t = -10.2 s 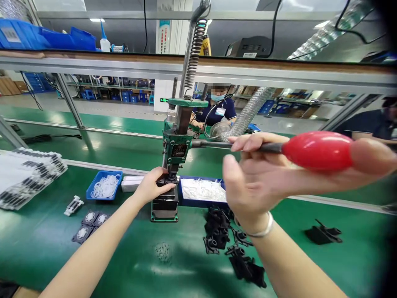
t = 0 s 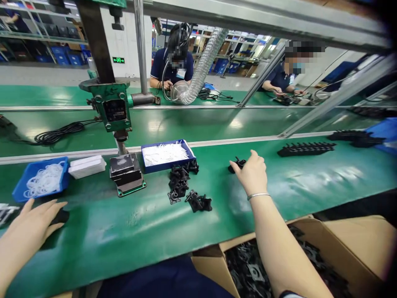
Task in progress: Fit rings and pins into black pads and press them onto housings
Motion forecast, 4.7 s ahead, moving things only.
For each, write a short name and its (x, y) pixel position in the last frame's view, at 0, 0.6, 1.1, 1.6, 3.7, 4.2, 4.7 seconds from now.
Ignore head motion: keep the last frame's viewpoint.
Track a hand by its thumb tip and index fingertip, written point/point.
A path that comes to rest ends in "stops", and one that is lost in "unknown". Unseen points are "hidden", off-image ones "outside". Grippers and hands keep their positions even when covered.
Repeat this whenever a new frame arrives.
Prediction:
press lever with red knob: (141, 50) (141, 50) (141, 50) (141, 50) (222, 72) hidden hidden
black housing with white impeller: hidden (139, 224) (143, 226) (139, 233) (124, 159) (122, 160) (119, 159)
black cover with nozzle: hidden (179, 221) (158, 218) (139, 223) (123, 152) (121, 154) (120, 154)
right hand: (228, 164)/(243, 155) (178, 210)/(179, 213) (156, 225)/(156, 213) (139, 230)/(140, 223) unknown

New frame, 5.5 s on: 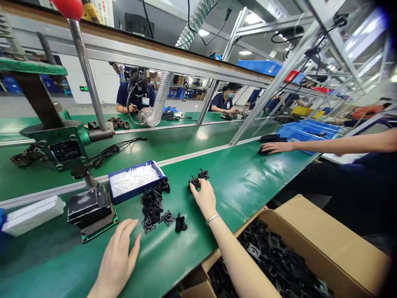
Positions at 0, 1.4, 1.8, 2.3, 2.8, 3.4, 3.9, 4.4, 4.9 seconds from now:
press lever with red knob: (86, 66) (86, 66) (86, 66) (86, 66) (86, 66) (86, 66) (86, 66) (112, 77) (144, 89)
black housing with white impeller: (195, 185) hidden hidden hidden hidden hidden (215, 173) stops
black housing with white impeller: hidden outside outside (112, 288) outside outside (98, 203) (102, 190) (94, 189)
black cover with nozzle: (195, 180) hidden hidden hidden hidden hidden hidden (229, 158) (229, 158)
black cover with nozzle: hidden (162, 229) (143, 249) (146, 252) (136, 295) (134, 283) (111, 188) (111, 181) (103, 180)
left hand: (137, 234)/(138, 219) outside outside/(46, 287) outside/(96, 272) outside/(93, 271) outside/(98, 275) (84, 215)/(76, 202) (91, 195)/(84, 185) (90, 194)/(83, 186)
right hand: (192, 182)/(196, 181) (139, 248)/(136, 242) (120, 265)/(116, 264) (123, 261)/(123, 256) outside/(93, 290) outside/(95, 295) (85, 133)/(87, 105) unknown

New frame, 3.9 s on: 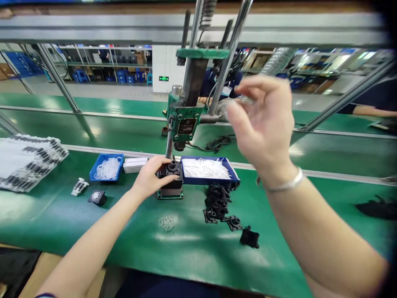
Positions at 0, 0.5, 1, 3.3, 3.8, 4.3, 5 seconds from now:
press lever with red knob: (231, 51) (270, 50) (328, 48) hidden (230, 79) stops
black housing with white impeller: (169, 174) (171, 165) (165, 161) (380, 195) stops
black housing with white impeller: (97, 198) (97, 198) (97, 198) (97, 198) (97, 198) (99, 200) (169, 238)
black cover with nozzle: (173, 166) (174, 160) (169, 157) (389, 192) stops
black cover with nozzle: hidden hidden hidden hidden hidden (230, 199) (184, 232)
left hand: (177, 178)/(172, 165) (180, 165)/(175, 155) (181, 164)/(175, 155) unknown

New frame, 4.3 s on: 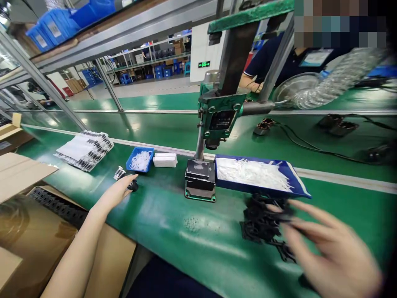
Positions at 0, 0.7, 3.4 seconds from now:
black housing with white impeller: (132, 185) (192, 236) (198, 156)
black cover with nozzle: (280, 215) (209, 236) (205, 151)
left hand: (130, 186)/(135, 175) (196, 247)/(192, 214) (210, 162)/(202, 151)
right hand: (270, 220)/(268, 217) (205, 237)/(205, 233) unknown

